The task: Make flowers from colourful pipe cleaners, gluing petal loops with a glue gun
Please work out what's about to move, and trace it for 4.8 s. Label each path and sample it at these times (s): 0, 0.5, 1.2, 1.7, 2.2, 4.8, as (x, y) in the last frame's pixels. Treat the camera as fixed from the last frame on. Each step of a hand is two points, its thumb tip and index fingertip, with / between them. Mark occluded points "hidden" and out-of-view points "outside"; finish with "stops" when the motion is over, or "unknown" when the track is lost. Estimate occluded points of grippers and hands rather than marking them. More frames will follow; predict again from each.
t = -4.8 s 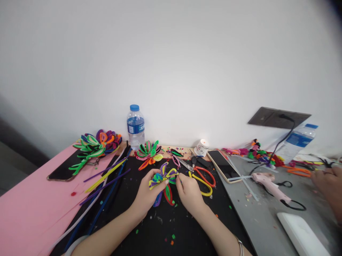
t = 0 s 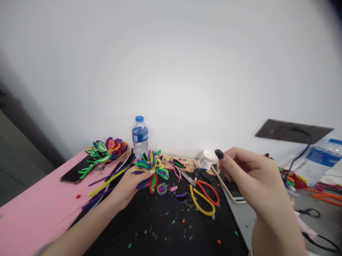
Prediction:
multicolour pipe cleaner flower with yellow and purple petals: (152, 170) (136, 149) (150, 145) (146, 147) (144, 148) (150, 157)
multicolour pipe cleaner spiral disc: (162, 189) (162, 189) (162, 189) (175, 195) (183, 206) (183, 206)
bunch of yellow and purple pipe cleaners: (107, 183) (107, 183) (107, 183) (107, 183) (107, 183) (120, 179)
left hand: (155, 170)/(156, 168) (146, 152)/(143, 149) (156, 147)/(155, 149) unknown
right hand: (220, 156)/(224, 173) (230, 155)/(232, 173) (159, 179)/(155, 165) (203, 184)/(202, 194) (215, 178)/(212, 186) (198, 177)/(190, 176)

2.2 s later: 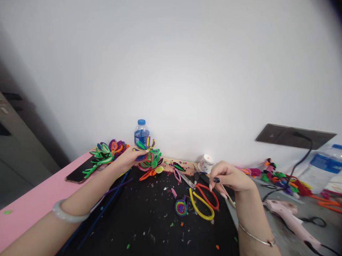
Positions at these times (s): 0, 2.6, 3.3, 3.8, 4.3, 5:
multicolour pipe cleaner flower with yellow and purple petals: (145, 150) (151, 159) stops
multicolour pipe cleaner spiral disc: (181, 208) (181, 208) (181, 208) (181, 208) (176, 193) (175, 192)
bunch of yellow and purple pipe cleaners: (118, 181) (122, 179) (143, 198) (154, 200) stops
purple and black pipe cleaner petal loop: (183, 203) (183, 203) (183, 203) hidden hidden (178, 189)
left hand: (151, 150)/(149, 150) (128, 182)/(124, 183) (157, 194)/(154, 202) (169, 190)/(165, 197) (165, 186)/(163, 193) (165, 189)/(166, 192)
right hand: (214, 180)/(211, 188) (197, 179)/(190, 178) (189, 186)/(188, 190) (186, 208)/(184, 203) (184, 199)/(180, 195) (179, 191)/(178, 190)

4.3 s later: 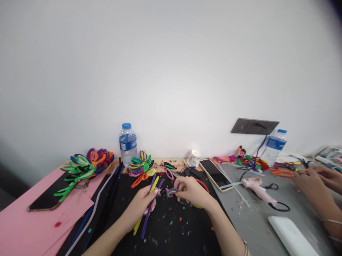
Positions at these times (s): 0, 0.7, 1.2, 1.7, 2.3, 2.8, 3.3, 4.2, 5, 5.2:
multicolour pipe cleaner spiral disc: (172, 192) (170, 192) (168, 192) (159, 193) (163, 197) (168, 208) (167, 210) (167, 210) (168, 214) (168, 214)
bunch of yellow and purple pipe cleaners: (148, 207) (149, 206) (152, 206) (151, 214) stops
purple and black pipe cleaner petal loop: hidden (172, 188) (171, 186) (178, 186) (175, 188) (166, 190) (166, 193) (166, 193) (162, 193) (171, 187)
left hand: (160, 188)/(158, 195) (160, 191)/(160, 194) (159, 196)/(160, 184) (159, 193)/(162, 187) (163, 197)/(166, 192) (165, 205)/(173, 202) (164, 207)/(172, 205) (165, 208)/(172, 205) (162, 198)/(164, 191) (159, 194)/(162, 191)
right hand: (179, 196)/(175, 193) (173, 189)/(172, 189) (172, 189)/(172, 184) (180, 184)/(176, 181) (177, 189)/(172, 182) (169, 191)/(166, 187) (167, 192)/(165, 193) (170, 193)/(165, 189) (168, 189)/(167, 191) (172, 183)/(172, 187)

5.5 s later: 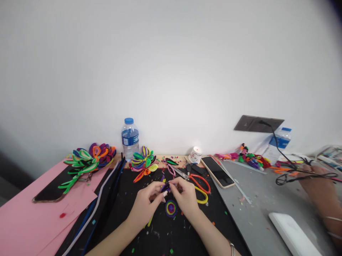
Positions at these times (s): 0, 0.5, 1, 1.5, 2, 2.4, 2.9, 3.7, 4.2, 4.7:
left hand: (165, 194)/(166, 186) (163, 189)/(165, 186) stops
right hand: (171, 183)/(170, 186) (170, 186)/(166, 182) (170, 185)/(166, 183) (168, 188)/(164, 185) (170, 186)/(166, 190) (171, 184)/(170, 193) (170, 186)/(166, 189) (171, 184)/(169, 192) stops

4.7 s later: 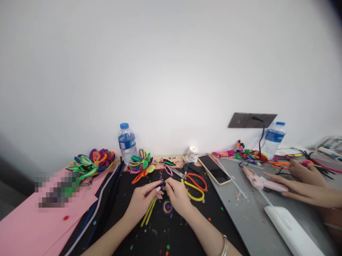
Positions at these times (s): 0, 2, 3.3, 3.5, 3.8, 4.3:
multicolour pipe cleaner spiral disc: (167, 207) (166, 203) (163, 191) stops
purple and black pipe cleaner petal loop: (162, 185) (174, 178) stops
pink glue gun: (262, 183) (245, 175) (181, 188) stops
left hand: (159, 188)/(163, 182) (168, 206)/(172, 199) (164, 194)/(163, 187) stops
right hand: (167, 183)/(165, 191) (250, 179)/(249, 174) (183, 196)/(179, 196) (182, 196)/(180, 198) (182, 196)/(178, 197) (182, 196)/(176, 194)

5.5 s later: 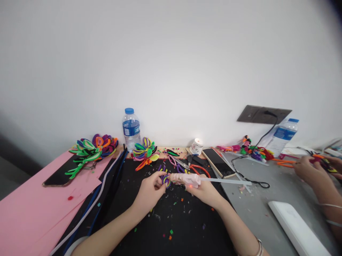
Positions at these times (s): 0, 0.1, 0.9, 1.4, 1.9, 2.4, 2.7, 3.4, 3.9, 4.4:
multicolour pipe cleaner spiral disc: (166, 181) (166, 181) (166, 178) (174, 191) (174, 190) (169, 183) (167, 179) (167, 182) stops
pink glue gun: (187, 179) (187, 179) (192, 177) (222, 158) (242, 167) (248, 172) (253, 177) stops
left hand: (167, 184)/(168, 177) (167, 184)/(168, 177) (167, 182)/(166, 173) (176, 193)/(174, 179) (176, 192)/(173, 180) (170, 184)/(169, 173) (167, 182)/(166, 172) (167, 184)/(169, 175) stops
right hand: (187, 186)/(178, 182) (187, 186)/(179, 182) (191, 182)/(189, 182) (217, 164)/(214, 159) (243, 172)/(243, 172) (249, 168)/(251, 166) (199, 164)/(196, 163) (185, 168)/(181, 165) (181, 170)/(179, 171) (176, 174)/(179, 176)

